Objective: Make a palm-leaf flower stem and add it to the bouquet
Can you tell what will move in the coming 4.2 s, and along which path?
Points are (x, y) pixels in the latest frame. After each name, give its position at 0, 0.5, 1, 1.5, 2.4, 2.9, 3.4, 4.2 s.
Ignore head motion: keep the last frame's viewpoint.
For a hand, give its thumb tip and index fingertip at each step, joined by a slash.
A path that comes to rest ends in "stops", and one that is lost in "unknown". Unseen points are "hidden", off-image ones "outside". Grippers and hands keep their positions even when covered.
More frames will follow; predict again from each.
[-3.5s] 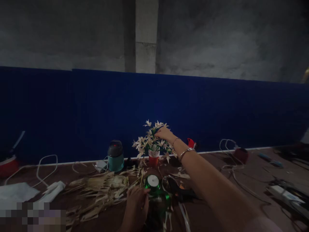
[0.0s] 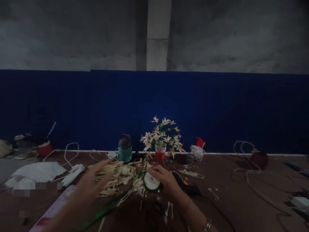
green ribbon spool with white core: (152, 181) (156, 172) (168, 173) (171, 171) (164, 177) (158, 178) stops
length of green ribbon: (107, 209) (108, 198) (109, 189) (107, 186) (104, 181) stops
black-handled scissors: (155, 213) (155, 213) (155, 213) (155, 213) hidden hidden hidden (165, 191)
left hand: (123, 173)/(121, 160) (152, 172)/(151, 164) (121, 164)/(121, 162) unknown
right hand: (151, 189)/(147, 169) (160, 170)/(157, 162) (171, 175)/(166, 162) (173, 172)/(170, 163) (167, 179)/(163, 166) (176, 174)/(172, 170) unknown

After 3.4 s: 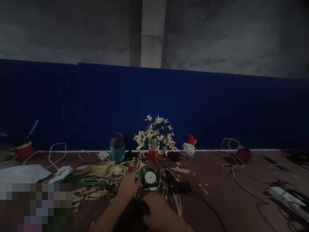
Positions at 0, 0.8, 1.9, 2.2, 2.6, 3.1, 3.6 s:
black-handled scissors: hidden (157, 190) (147, 186) (148, 185) (150, 184) stops
left hand: (138, 178)/(140, 171) (137, 176)/(139, 174) (141, 175)/(138, 182) (142, 174)/(141, 180) (144, 175)/(142, 181) (146, 178)/(144, 183) (145, 178)/(141, 185)

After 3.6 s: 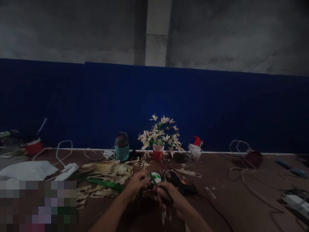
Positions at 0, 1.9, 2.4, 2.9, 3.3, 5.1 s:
green ribbon spool with white core: (155, 179) (155, 179) (155, 179) (157, 180) (156, 170) (164, 164)
black-handled scissors: (156, 186) (155, 191) (157, 200) (155, 209) hidden hidden
right hand: (156, 188)/(154, 194) (151, 197)/(152, 194) (154, 207)/(156, 200) (154, 226)/(145, 215) (162, 177)/(161, 177) unknown

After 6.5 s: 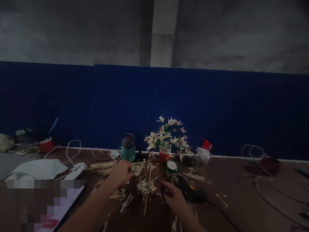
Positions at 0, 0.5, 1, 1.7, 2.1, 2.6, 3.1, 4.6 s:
black-handled scissors: (163, 191) (168, 188) (174, 190) (165, 200) (162, 196) (162, 196) (166, 194) (174, 186)
broad dried palm leaf: (117, 173) (152, 187) (149, 177) (140, 176) (144, 181) (144, 180) (141, 179) (157, 183)
left hand: (130, 172)/(131, 174) (149, 196)/(153, 195) (128, 180)/(130, 167) (147, 176)/(145, 178) (151, 181)/(150, 182) (150, 181)/(151, 183) (151, 182)/(151, 183) (160, 190)/(156, 200)
right hand: (160, 194)/(159, 184) (161, 193)/(162, 189) (164, 190)/(167, 184) (157, 199)/(157, 199) (156, 199)/(154, 193) (155, 200)/(156, 200) (159, 193)/(159, 194) (166, 193)/(169, 185)

